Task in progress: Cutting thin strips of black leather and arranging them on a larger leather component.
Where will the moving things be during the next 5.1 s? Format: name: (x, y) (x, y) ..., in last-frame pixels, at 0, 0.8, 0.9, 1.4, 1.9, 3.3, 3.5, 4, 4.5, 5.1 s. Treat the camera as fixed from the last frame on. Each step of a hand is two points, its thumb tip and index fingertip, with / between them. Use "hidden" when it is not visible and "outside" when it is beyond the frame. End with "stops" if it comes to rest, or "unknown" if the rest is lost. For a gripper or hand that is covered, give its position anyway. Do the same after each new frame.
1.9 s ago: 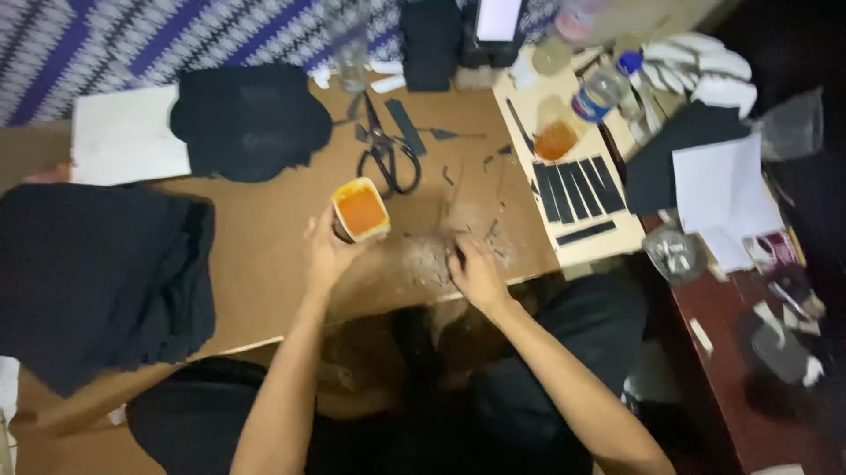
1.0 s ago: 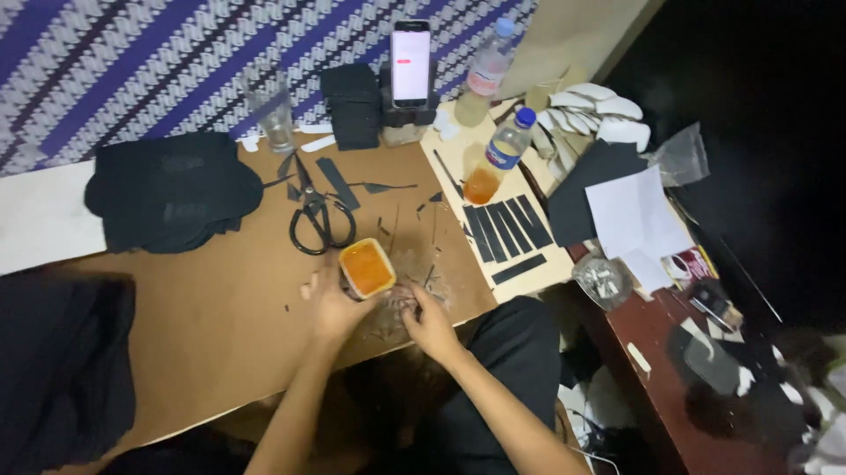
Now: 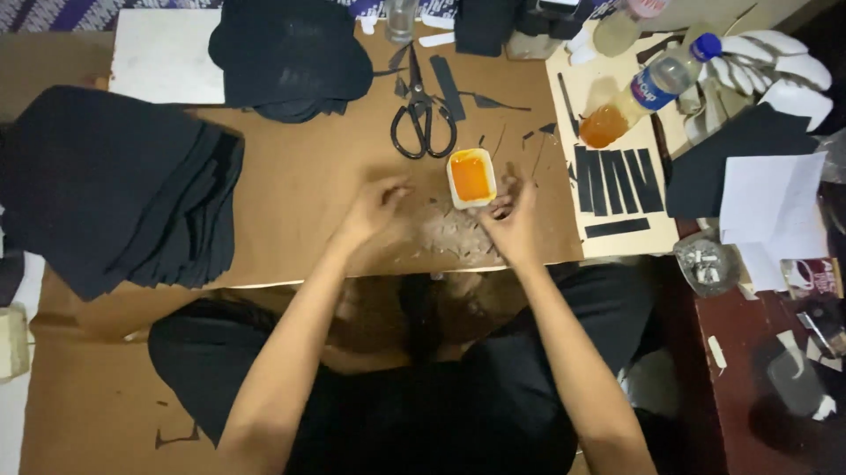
small white tub of orange glue: (472, 178) (471, 177) (472, 177) (477, 170) (517, 125) (529, 88) stops
black leather panel with glued emblem: hidden hidden hidden hidden hidden hidden hidden hidden (293, 67) (372, 232)
left hand: (406, 192)/(413, 182) (411, 206)/(410, 202) (415, 206)/(412, 206) (411, 195)/(407, 205) (409, 195)/(403, 202) (406, 194)/(402, 199) (403, 195)/(397, 195) (348, 80)/(349, 100) (337, 64)/(339, 81) (338, 279)/(332, 288)
right hand: (471, 210)/(519, 165) (493, 209)/(516, 175) (483, 215)/(519, 171) (463, 203)/(524, 151) (500, 162)/(560, 105) (527, 123)/(581, 83) (464, 169)/(472, 171) (465, 187)/(478, 183) (468, 190)/(482, 175) (494, 194)/(491, 180)

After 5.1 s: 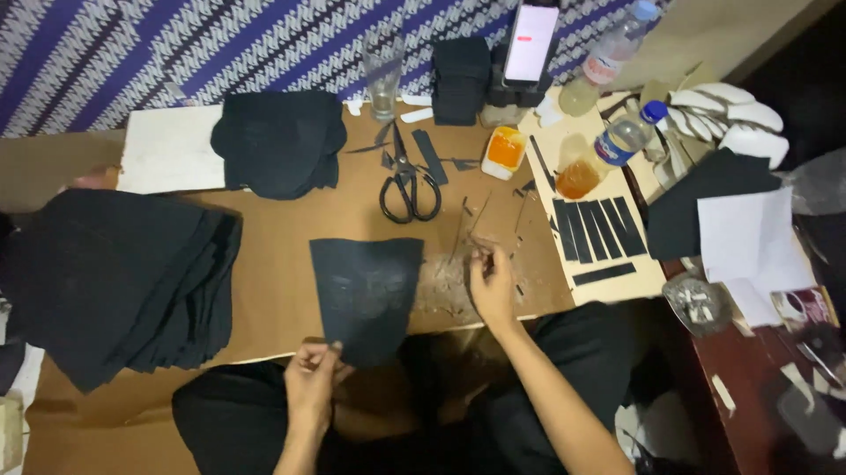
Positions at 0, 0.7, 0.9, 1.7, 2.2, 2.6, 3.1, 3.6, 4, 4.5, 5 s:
large black scissors: (406, 177) (406, 177) (406, 177) (406, 177) (406, 177) (406, 177) (403, 174) (466, 242) (494, 294) (482, 301) (484, 298)
black leather panel with glued emblem: (366, 296) (358, 284) (357, 283) (357, 284) (330, 272) (326, 279) stops
thin black leather strip: (564, 231) (564, 225) (563, 224) (538, 220) (493, 290) (402, 294) (382, 298) (393, 304) (427, 317) (429, 333) (423, 295)
left hand: (335, 346)/(329, 355) (307, 337)/(321, 343) (300, 348)/(306, 350) (342, 301)/(311, 292) (299, 272)/(285, 273) (394, 271)/(402, 268) (389, 290)/(389, 277) (389, 297)/(388, 293) (436, 311)/(426, 312) (413, 309)/(402, 282) (431, 333)/(428, 313)
right hand: (479, 254)/(475, 240) (567, 253)/(574, 239) (564, 251)/(573, 248) (563, 259)/(573, 232) (505, 309)/(521, 274) (413, 310)/(433, 276) (404, 205)/(421, 185) (439, 277)/(449, 262) (444, 335)/(472, 318) (431, 340)/(465, 328) (440, 330)/(469, 321)

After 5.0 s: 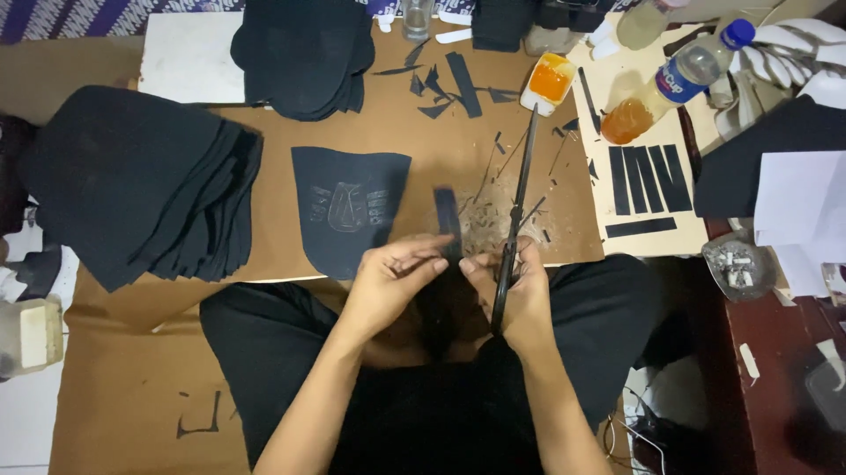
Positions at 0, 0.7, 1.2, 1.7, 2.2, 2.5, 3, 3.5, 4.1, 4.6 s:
large black scissors: (513, 234) (465, 318) (467, 307) (468, 305) (469, 309) stops
thin black leather strip: (448, 224) (450, 195) (458, 209) (459, 209) (460, 209) (460, 211) (460, 210) (459, 211) (463, 222) (460, 222)
left hand: (454, 262)/(453, 242) (449, 238)/(453, 197) (457, 248)/(462, 208) (459, 249)/(463, 207) (461, 250)/(465, 209) (460, 250)/(462, 206) (459, 250)/(465, 204) (460, 250)/(464, 206) (459, 244)/(459, 193) (461, 245)/(457, 183)
right hand: (463, 262)/(495, 256) (456, 349)/(445, 338) (458, 345)/(446, 333) (458, 345)/(448, 338) (460, 343)/(452, 348) (455, 343)/(455, 352) (462, 348)/(448, 350) (454, 343)/(456, 354) (452, 335)/(453, 349) (451, 336)/(456, 352)

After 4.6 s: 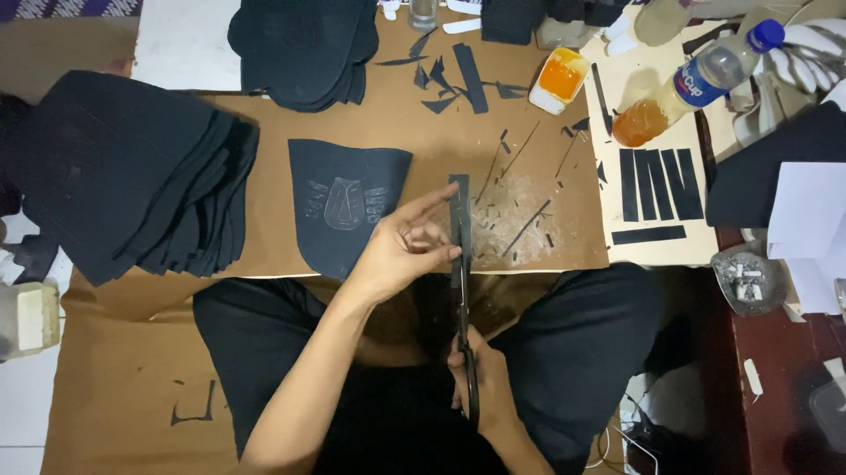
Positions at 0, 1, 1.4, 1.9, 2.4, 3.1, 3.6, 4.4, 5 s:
large black scissors: (464, 327) (466, 325) (470, 316) (470, 311) (475, 302) (486, 255) (533, 208) (515, 195) (516, 193)
thin black leather strip: (459, 228) (462, 240) (469, 241) (468, 235) (477, 233) (470, 239) (465, 243) (438, 254) (407, 260)
narrow black leather strip: hidden hidden hidden hidden hidden (465, 211) (449, 187) stops
left hand: (458, 253)/(457, 187) (459, 243)/(460, 189) (465, 254)/(471, 205) (465, 247)/(470, 198) (470, 246)/(475, 198) (470, 199)/(461, 151) (457, 254)/(479, 171) (446, 249)/(438, 247) (408, 259)/(411, 264)
right hand: (445, 345)/(450, 360) (452, 353)/(451, 360) (456, 342)/(449, 340) (452, 332)/(452, 338) (466, 320)/(459, 327) (464, 259)/(465, 278) (468, 230)/(491, 223) (508, 211)/(537, 193) (412, 265)/(410, 246)

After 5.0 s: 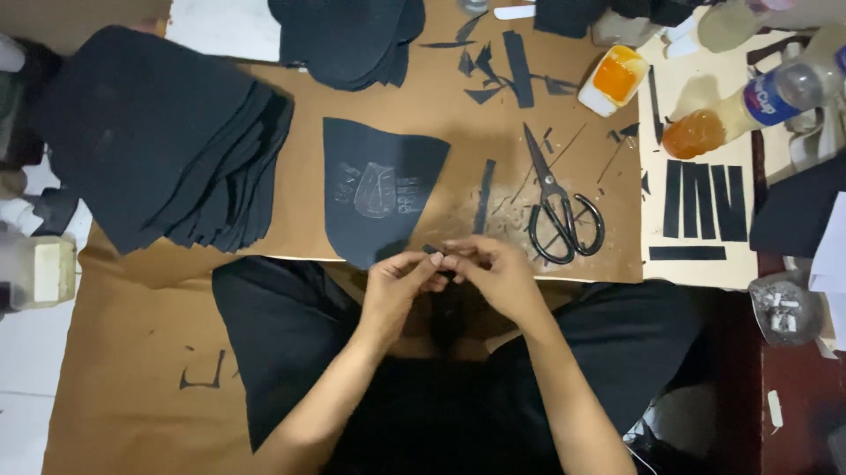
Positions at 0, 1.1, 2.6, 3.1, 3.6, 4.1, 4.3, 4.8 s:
black leather panel with glued emblem: (377, 189) (376, 215) stops
thin black leather strip: (439, 259) (436, 221) (419, 208) (422, 208) stops
left hand: (439, 257)/(442, 262) (360, 242)/(362, 223) (381, 236)/(388, 220) (384, 237)/(400, 212) stops
right hand: (445, 264)/(445, 244) (433, 228)/(435, 215) (413, 212)/(412, 204) (417, 207)/(419, 194) (428, 200)/(428, 186) (431, 213)/(440, 200) stops

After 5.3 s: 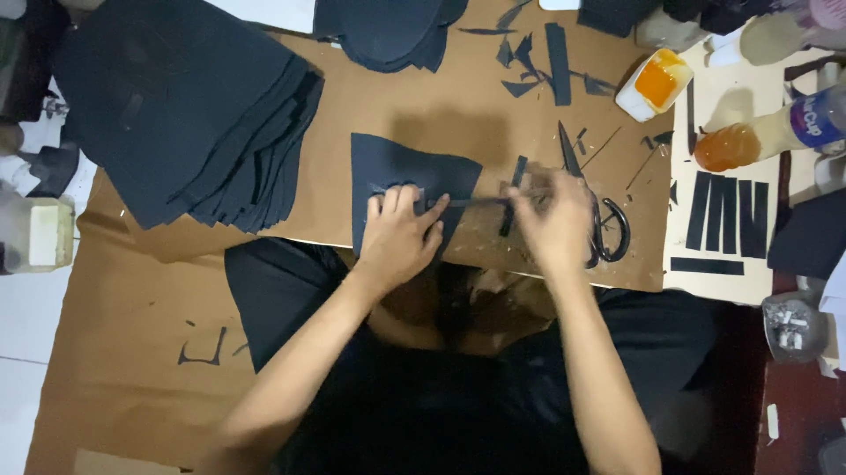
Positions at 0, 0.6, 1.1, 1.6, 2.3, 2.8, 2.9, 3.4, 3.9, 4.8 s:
large black scissors: (590, 199) (581, 202) (548, 296) (490, 299) (474, 276) (470, 273) (470, 272) (614, 220) (602, 229) (602, 229)
black leather panel with glued emblem: (408, 198) (378, 177) (401, 217) (422, 231) (419, 226) (419, 226) (418, 227) (419, 229) (420, 227) (420, 219)
thin black leather strip: (469, 202) (433, 206) (464, 196) (474, 186) (471, 182) (471, 183) (475, 180) (479, 179) (479, 179) (495, 214)
left hand: (439, 226)/(447, 202) (385, 157)/(389, 132) (382, 181)/(325, 146) (441, 229)/(445, 211) (432, 229)/(445, 209) (433, 230)/(446, 208) (432, 229)/(445, 209) (438, 214)/(449, 199) (414, 206)/(429, 193) (421, 175)/(419, 156)
right hand: (504, 186)/(533, 178) (577, 245)/(603, 250) (520, 310)/(525, 306) (475, 308)/(491, 318) (449, 285)/(480, 304) (450, 273)/(470, 301) (455, 280)/(475, 305) (600, 241)/(635, 239) (582, 221)/(598, 206) (486, 221)/(485, 208)

